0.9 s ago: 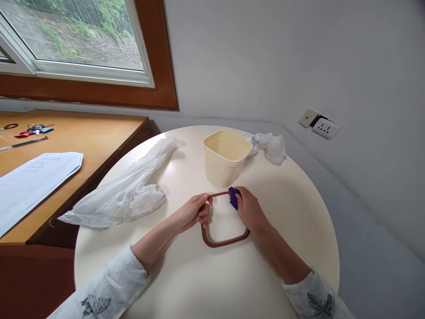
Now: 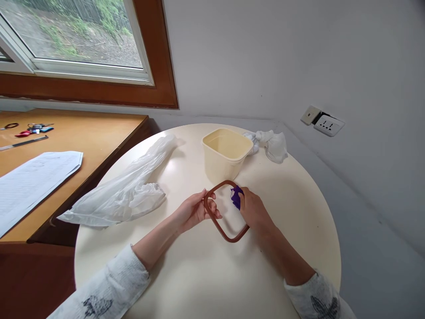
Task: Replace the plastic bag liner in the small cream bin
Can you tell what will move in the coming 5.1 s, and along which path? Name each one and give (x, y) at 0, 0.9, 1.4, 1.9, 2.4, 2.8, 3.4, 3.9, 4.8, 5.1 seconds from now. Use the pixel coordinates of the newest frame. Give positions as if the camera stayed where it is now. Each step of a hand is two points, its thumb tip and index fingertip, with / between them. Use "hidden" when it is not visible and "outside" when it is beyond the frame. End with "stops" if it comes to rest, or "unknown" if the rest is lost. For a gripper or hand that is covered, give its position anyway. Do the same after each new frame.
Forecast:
brown square bin rim ring: (228, 211) (226, 215) (218, 236) (231, 212) (217, 226) (224, 227) (230, 226) (231, 222) (225, 235) (224, 235)
purple cloth: (236, 197) (236, 199) (223, 208) (239, 196) (226, 207) (227, 202) (232, 200) (234, 199) (247, 195) (262, 190)
left hand: (208, 191)/(215, 200) (209, 194)/(212, 201) (213, 201)/(215, 211) (210, 196)/(214, 203) (209, 194)/(209, 205) (211, 194)/(220, 205) (213, 201)/(222, 207) (210, 197)/(218, 205) (213, 199)/(216, 211) (213, 199)/(215, 210)
right hand: (242, 194)/(237, 197) (241, 195)/(235, 194) (227, 205)/(219, 199) (245, 192)/(239, 186) (228, 203)/(218, 194) (232, 197)/(223, 193) (237, 193)/(229, 192) (239, 192)/(231, 192) (252, 182)/(245, 183) (270, 177)/(259, 177)

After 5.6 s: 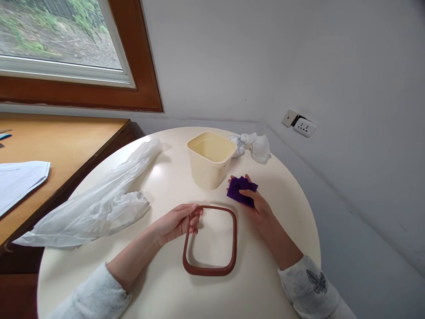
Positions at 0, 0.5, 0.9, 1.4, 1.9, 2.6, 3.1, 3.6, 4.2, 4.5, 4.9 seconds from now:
brown square bin rim ring: (211, 240) (207, 242) (206, 252) (206, 258) (204, 248) (204, 249) (204, 248) (205, 249) (205, 243) (230, 211) (257, 192)
purple cloth: (242, 191) (236, 196) (226, 205) (215, 211) (213, 212) (217, 210) (250, 195) (252, 192) (259, 194) stops
left hand: (198, 204)/(201, 215) (198, 204)/(201, 214) (203, 207)/(205, 211) (211, 217)/(212, 211) (204, 213)/(209, 205) (204, 213)/(208, 207) (204, 213)/(206, 211) (203, 211)/(201, 213) (200, 208)/(200, 211) (196, 198)/(203, 204) (198, 201)/(201, 206)
right hand: (242, 190)/(246, 176) (235, 194)/(234, 180) (230, 209)/(223, 181) (212, 218)/(213, 187) (224, 209)/(224, 182) (224, 204)/(225, 182) (256, 191)/(256, 175) (250, 188)/(245, 185) (218, 215)/(218, 217) (244, 192)/(240, 194) (273, 186)/(271, 188)

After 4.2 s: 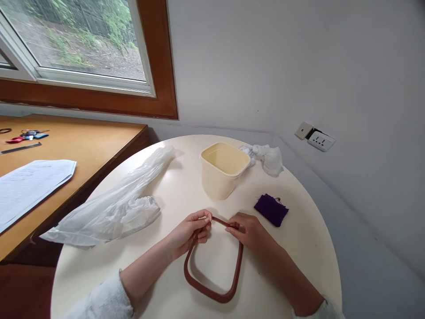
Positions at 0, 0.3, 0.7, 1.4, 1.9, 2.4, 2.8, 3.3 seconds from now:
brown square bin rim ring: (214, 258) (241, 225) (270, 207) (272, 214) stops
white plastic bag liner: (114, 204) (114, 204) (114, 204) (114, 204) (114, 204) (124, 209) (152, 219) (154, 224)
left hand: (211, 219)/(210, 222) (207, 208)/(213, 215) (208, 212)/(211, 217) (208, 212)/(209, 220) (144, 182)/(133, 173) (145, 201)/(144, 179) (160, 201)/(163, 177) (170, 199)/(175, 195)
right hand: (228, 229)/(228, 230) (256, 206)/(252, 208) (286, 202)/(284, 203) (271, 207)/(273, 207) (225, 233)/(226, 241) (224, 236)/(223, 244) (208, 223)/(200, 206) (167, 234)/(149, 232)

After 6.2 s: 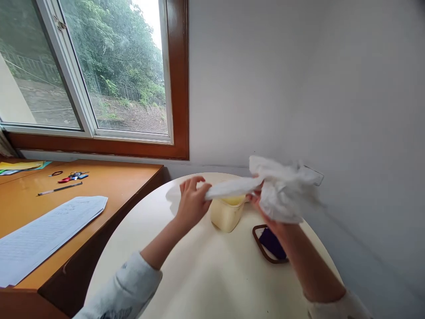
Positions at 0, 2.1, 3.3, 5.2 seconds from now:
white plastic bag liner: (269, 188) (237, 185) (225, 200) (223, 218)
left hand: (208, 196)/(213, 189) (226, 203)/(218, 212) (192, 186)/(195, 183) (196, 184)/(201, 185)
right hand: (260, 179)/(251, 177) (239, 180)/(236, 181) (268, 183)/(265, 181) (255, 192)/(250, 188)

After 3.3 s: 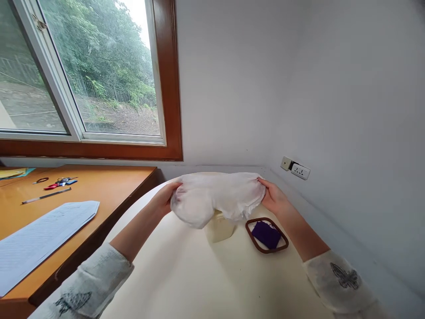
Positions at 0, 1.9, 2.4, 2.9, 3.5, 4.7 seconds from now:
white plastic bag liner: (217, 197) (216, 213) (219, 230) (217, 231) (214, 229) (205, 231)
small cream bin: (221, 222) (221, 222) (219, 219) (218, 218) (219, 218) (210, 218)
left hand: (185, 185)/(188, 182) (189, 183)/(194, 184) (202, 194)/(213, 201) (200, 200)/(202, 200) (207, 197)/(213, 193) unknown
right hand: (257, 178)/(254, 177) (245, 188)/(241, 185) unknown

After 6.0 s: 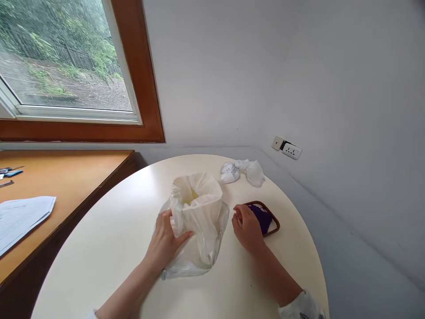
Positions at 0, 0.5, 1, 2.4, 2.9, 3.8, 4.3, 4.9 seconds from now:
brown square bin rim ring: (260, 219) (257, 219) (257, 217) (252, 206) (248, 193) (188, 205) stops
white plastic bag liner: (196, 223) (197, 224) (199, 225) (185, 239) (179, 244) stops
small cream bin: (197, 207) (197, 207) (197, 207) (192, 220) stops
left hand: (189, 230)/(176, 212) (192, 237)/(189, 230) (177, 227)/(180, 226) (173, 194)/(174, 198) (164, 182)/(170, 178) (170, 185)/(175, 183) (172, 190)/(177, 190) (171, 192)/(179, 193)
right hand: (238, 216)/(234, 212) (243, 221)/(239, 213) (241, 215)/(239, 206) (245, 213)/(244, 203) (247, 211)/(244, 206) (220, 219)/(209, 220) (220, 218)/(210, 219) (215, 226)/(211, 221)

